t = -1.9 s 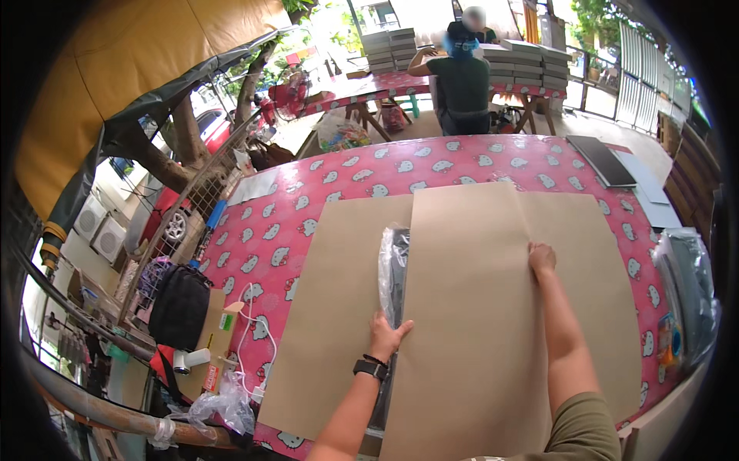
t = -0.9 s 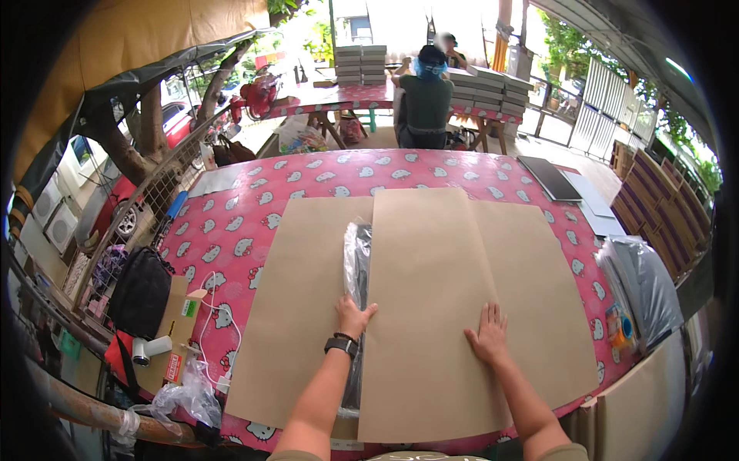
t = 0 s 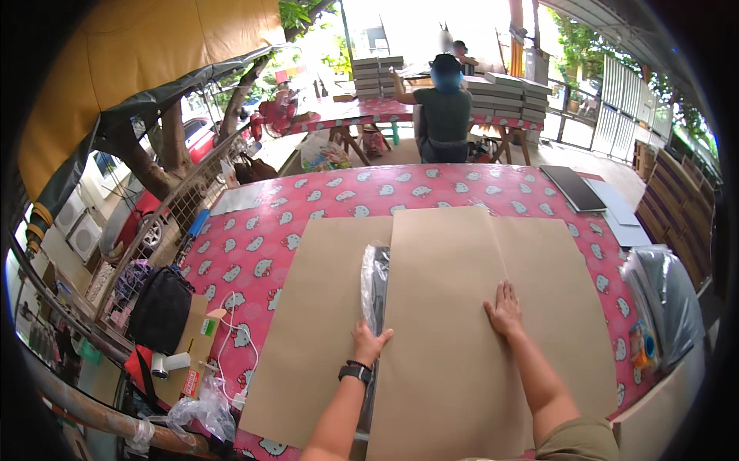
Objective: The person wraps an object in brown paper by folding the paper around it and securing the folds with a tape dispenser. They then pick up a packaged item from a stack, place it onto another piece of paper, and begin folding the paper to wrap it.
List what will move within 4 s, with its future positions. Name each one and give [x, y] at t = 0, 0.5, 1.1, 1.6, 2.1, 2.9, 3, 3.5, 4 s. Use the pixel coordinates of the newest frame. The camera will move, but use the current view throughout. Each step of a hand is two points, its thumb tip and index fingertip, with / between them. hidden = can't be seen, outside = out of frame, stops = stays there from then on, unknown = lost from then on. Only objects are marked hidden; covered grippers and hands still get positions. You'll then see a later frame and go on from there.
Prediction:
brown wrapping paper sheet: [439, 328] [440, 335] [426, 331] [425, 331] [426, 344] [436, 348] [430, 346] [447, 336] [440, 338]
left hand: [391, 332]/[365, 320] [365, 324]/[342, 310] [260, 378]/[252, 373] [261, 365]/[250, 362] [275, 358]/[269, 359] [316, 349]/[317, 340] [343, 351]/[352, 352] [413, 371]/[428, 372] [410, 374]/[428, 372]
right hand: [484, 303]/[502, 283] [490, 372]/[510, 346] unknown

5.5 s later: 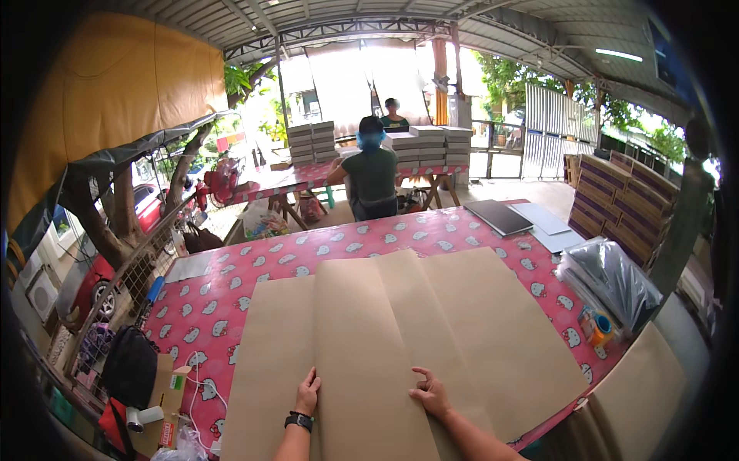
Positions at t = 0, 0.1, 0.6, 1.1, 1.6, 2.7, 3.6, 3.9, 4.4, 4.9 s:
brown wrapping paper sheet: [379, 357] [376, 356] [381, 353] [385, 350] [384, 349] [407, 366] [392, 367] [389, 369] stops
orange and blue tape dispenser: [595, 327] [595, 327] [595, 327] [595, 327] [595, 327] [595, 327] [516, 319] [404, 361] [410, 377] [404, 366]
left hand: [317, 376]/[314, 367] [320, 378]/[314, 368] [324, 376]/[314, 363] [320, 364]/[315, 351] [325, 364]/[314, 353] [384, 353]/[374, 335] [398, 357]/[381, 333] [401, 353]/[388, 331] [420, 331]/[417, 342] [412, 325]/[410, 325]
right hand: [412, 392]/[415, 369] [412, 392]/[414, 370] [441, 363]/[441, 351] [461, 342]/[458, 340] [456, 344]/[459, 337] [424, 446]/[412, 431] [527, 320]/[534, 291] [413, 366]/[432, 331] [414, 393]/[429, 356] [409, 374]/[424, 340]

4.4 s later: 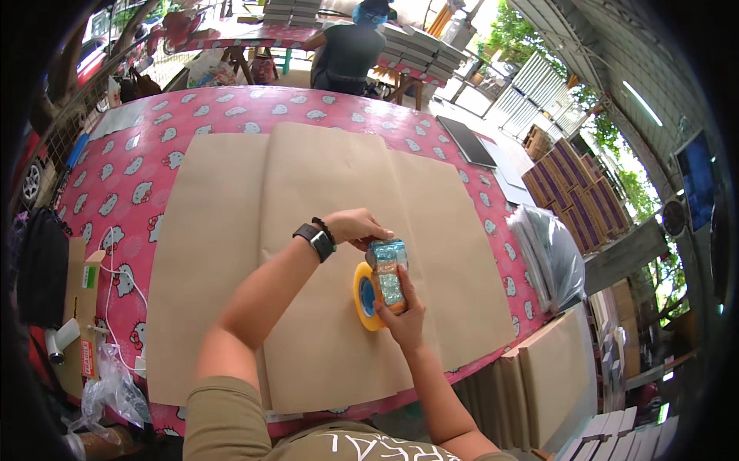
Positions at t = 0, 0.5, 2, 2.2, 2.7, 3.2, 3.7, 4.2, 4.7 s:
brown wrapping paper sheet: [335, 259] [334, 262] [330, 257] [332, 255] [329, 258] [313, 241] [388, 236] [381, 247] [397, 310]
orange and blue tape dispenser: [381, 285] [376, 270] [383, 276] [381, 275] [378, 272] [382, 276] [408, 368] [392, 395] [445, 458]
left hand: [391, 231]/[382, 242] [375, 220]/[371, 219] [364, 180]/[363, 179] [359, 197]/[358, 171] [363, 210]/[368, 194] [340, 222]/[353, 202] [364, 234]/[362, 202] [363, 234]/[362, 202] [348, 220]/[351, 203]
right hand: [376, 302]/[402, 264] [376, 280]/[397, 243] [377, 254]/[381, 252] [376, 253]/[379, 251] [373, 251]/[378, 249] [350, 291]/[362, 291] [360, 345]/[372, 342] [352, 369]/[362, 363] [430, 442]/[453, 412]

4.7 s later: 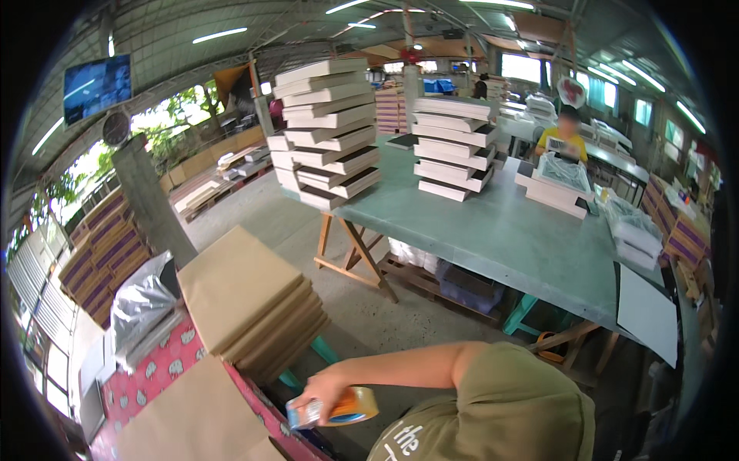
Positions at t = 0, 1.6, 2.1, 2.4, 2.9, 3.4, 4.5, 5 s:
brown wrapping paper sheet: [260, 453] outside outside outside outside outside outside outside
orange and blue tape dispenser: [337, 408] outside hidden outside [199, 407] stops
right hand: [331, 426]/[296, 413] outside unknown

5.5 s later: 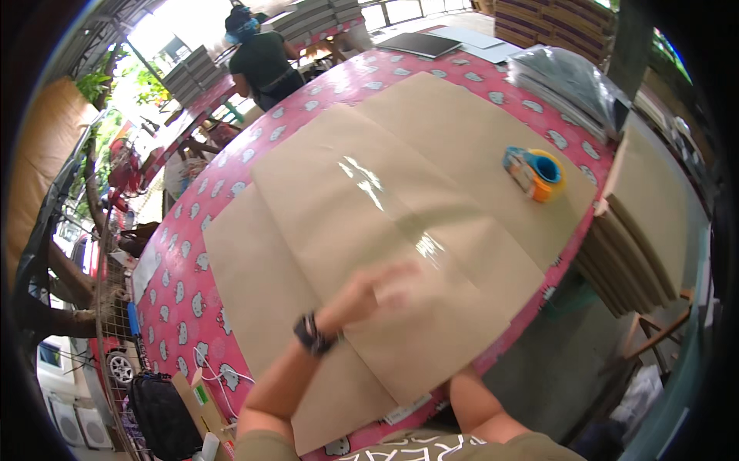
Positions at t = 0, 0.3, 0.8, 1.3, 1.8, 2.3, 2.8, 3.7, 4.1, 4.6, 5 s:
brown wrapping paper sheet: [387, 236] [394, 238] [390, 225] [392, 245] [380, 268] [409, 246] [418, 247] [405, 252] [418, 243] [428, 226] [411, 223]
left hand: [405, 296]/[416, 271] [336, 164]/[318, 152] [321, 143]/[315, 151] [356, 265]/[353, 239] [373, 356]/[371, 312] [358, 344]/[364, 319] [350, 338]/[355, 312] [367, 349]/[383, 332] [445, 268]/[437, 234] [441, 255]/[419, 229] [427, 268]/[400, 248]
right hand: [425, 324]/[428, 318] [432, 353]/[437, 346] [437, 357]/[443, 351] [432, 371]/[435, 357] [422, 358]/[419, 340] [436, 384]/[436, 378] [407, 382]/[417, 349] [469, 354]/[468, 350] [525, 270]/[536, 242] [495, 279]/[485, 266] [517, 325]/[509, 329]

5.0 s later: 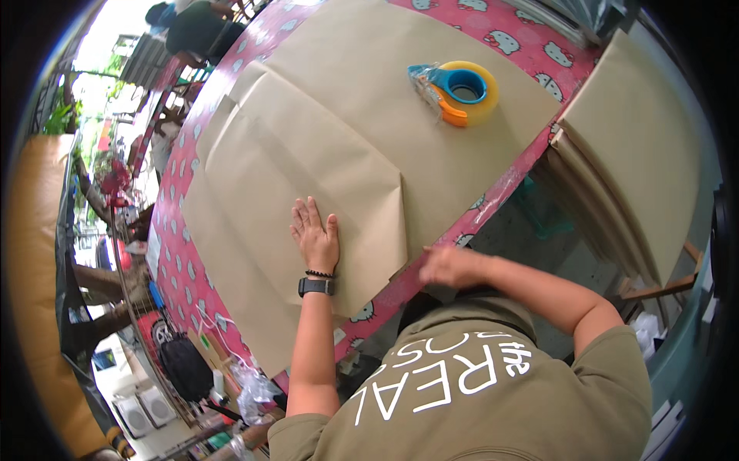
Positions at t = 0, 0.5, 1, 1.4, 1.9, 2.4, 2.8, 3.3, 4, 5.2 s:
brown wrapping paper sheet: [303, 179] [303, 185] [304, 187] [290, 216] [290, 195] [284, 215] [276, 221] [274, 217] [289, 209] [281, 191]
left hand: [334, 214]/[309, 198] [345, 222]/[317, 204] [265, 275]/[263, 272] [282, 271]/[258, 278] [332, 279]/[292, 297] [326, 276]/[286, 293] [324, 274]/[290, 288] [314, 296]/[295, 292] [292, 293]/[293, 288] [283, 277]/[265, 285]
right hand: [424, 277]/[424, 277] [394, 196]/[398, 211] [397, 151]/[404, 152] [380, 217]/[378, 192] [378, 253]/[345, 231] [363, 254]/[330, 231] [286, 290]/[262, 273] [363, 286]/[347, 279] [390, 256]/[390, 247] [340, 261]/[334, 262]

